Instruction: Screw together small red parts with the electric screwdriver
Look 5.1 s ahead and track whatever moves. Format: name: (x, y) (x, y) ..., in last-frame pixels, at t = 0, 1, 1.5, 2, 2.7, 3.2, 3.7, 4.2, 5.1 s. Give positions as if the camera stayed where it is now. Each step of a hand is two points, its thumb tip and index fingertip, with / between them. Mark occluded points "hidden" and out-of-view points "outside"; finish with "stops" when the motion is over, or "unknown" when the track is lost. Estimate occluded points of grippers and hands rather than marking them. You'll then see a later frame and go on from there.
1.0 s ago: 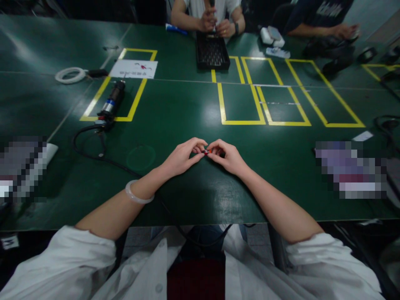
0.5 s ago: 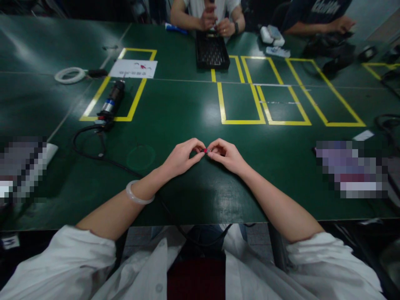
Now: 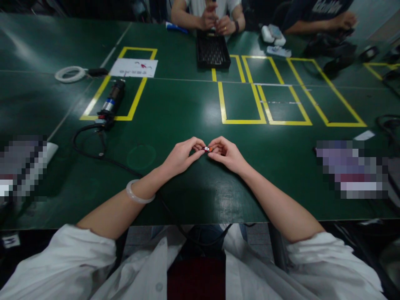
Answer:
black and blue corded electric screwdriver: (112, 101) (112, 101) (112, 100) (141, 109) (205, 128) (207, 131) (209, 129) (195, 124) (116, 99)
small red part with metal tip: (207, 149) (206, 151) (206, 152) (206, 151) (207, 149) (206, 152) (207, 151) (187, 145) (115, 118)
left hand: (205, 152)/(205, 149) (172, 126)/(170, 115) (122, 119)/(104, 115) unknown

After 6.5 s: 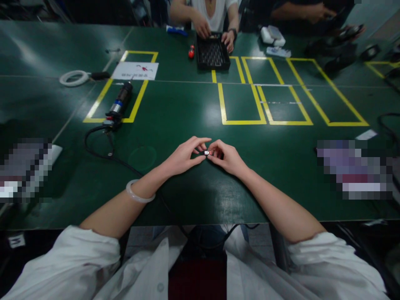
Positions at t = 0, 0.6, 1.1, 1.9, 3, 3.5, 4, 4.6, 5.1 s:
black and blue corded electric screwdriver: (120, 103) (120, 103) (120, 103) (120, 103) (120, 103) (125, 104) (128, 105) (195, 126) (206, 130)
left hand: (205, 156)/(211, 141) (205, 155)/(211, 143) (205, 154)/(206, 152) (205, 154)/(207, 150) (188, 140)/(189, 130) unknown

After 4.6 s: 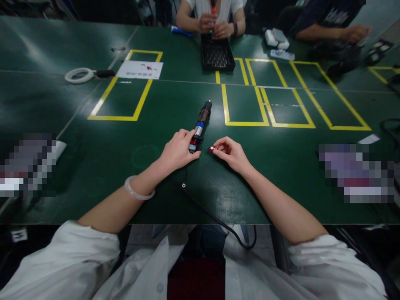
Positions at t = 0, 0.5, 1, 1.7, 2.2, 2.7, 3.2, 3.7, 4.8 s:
black and blue corded electric screwdriver: (201, 126) (212, 130) (212, 131) (210, 129) (153, 108) (138, 104) (124, 100) stops
small red part with metal tip: (212, 149) (210, 150) (209, 150) (203, 150) (150, 127) (135, 118) (118, 108) (207, 157) (211, 152)
left hand: (198, 153)/(196, 134) (207, 156)/(206, 137) (208, 155)/(206, 137) (204, 152)/(202, 133) (155, 130)/(146, 115) unknown

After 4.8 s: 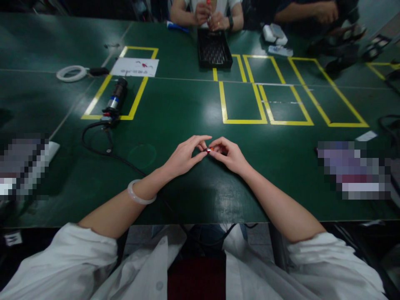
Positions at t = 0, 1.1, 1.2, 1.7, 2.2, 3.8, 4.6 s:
black and blue corded electric screwdriver: (116, 98) (116, 98) (116, 98) (116, 98) (116, 98) (141, 104) (213, 129)
left hand: (206, 153)/(211, 141) (207, 153)/(207, 149) (207, 153)/(208, 148) (206, 153)/(207, 150) (206, 154)/(206, 150) (149, 129)/(137, 116) (207, 156)/(204, 138)

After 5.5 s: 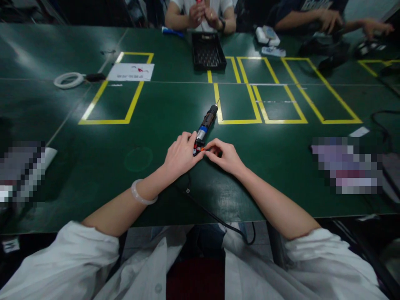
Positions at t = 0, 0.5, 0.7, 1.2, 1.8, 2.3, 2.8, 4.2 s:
black and blue corded electric screwdriver: (205, 128) (172, 120) (146, 111) (111, 103) stops
small red part with metal tip: (201, 150) (168, 139) (142, 130) (111, 118) (163, 128) (202, 154) stops
left hand: (203, 151)/(196, 134) (172, 141)/(164, 126) (148, 132)/(136, 120) (120, 117)/(102, 112) (160, 122)/(164, 121) (201, 148)/(206, 139) (201, 156)/(206, 144) (201, 155)/(201, 151)

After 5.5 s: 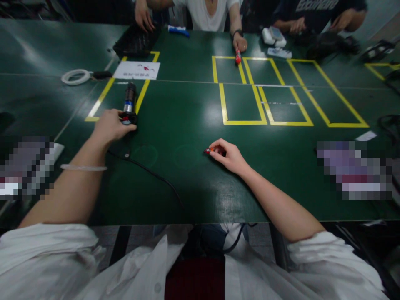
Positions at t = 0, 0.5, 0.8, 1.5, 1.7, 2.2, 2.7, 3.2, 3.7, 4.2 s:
black and blue corded electric screwdriver: (129, 103) (187, 122) (209, 130) (213, 131) (213, 130) (207, 129) (153, 111) (132, 101) stops
small red part with metal tip: (208, 151) (209, 150) (212, 147) (211, 150) (211, 151) (201, 148) (150, 129) (130, 118) (124, 110) (202, 155)
left hand: (137, 127)/(126, 116) (187, 147)/(179, 131) (206, 155)/(201, 143) (208, 157)/(205, 142) (211, 154)/(204, 142) (203, 151)/(199, 134) (154, 131)/(144, 116) (134, 119)/(123, 106) (130, 112)/(125, 110) (207, 149)/(212, 133)

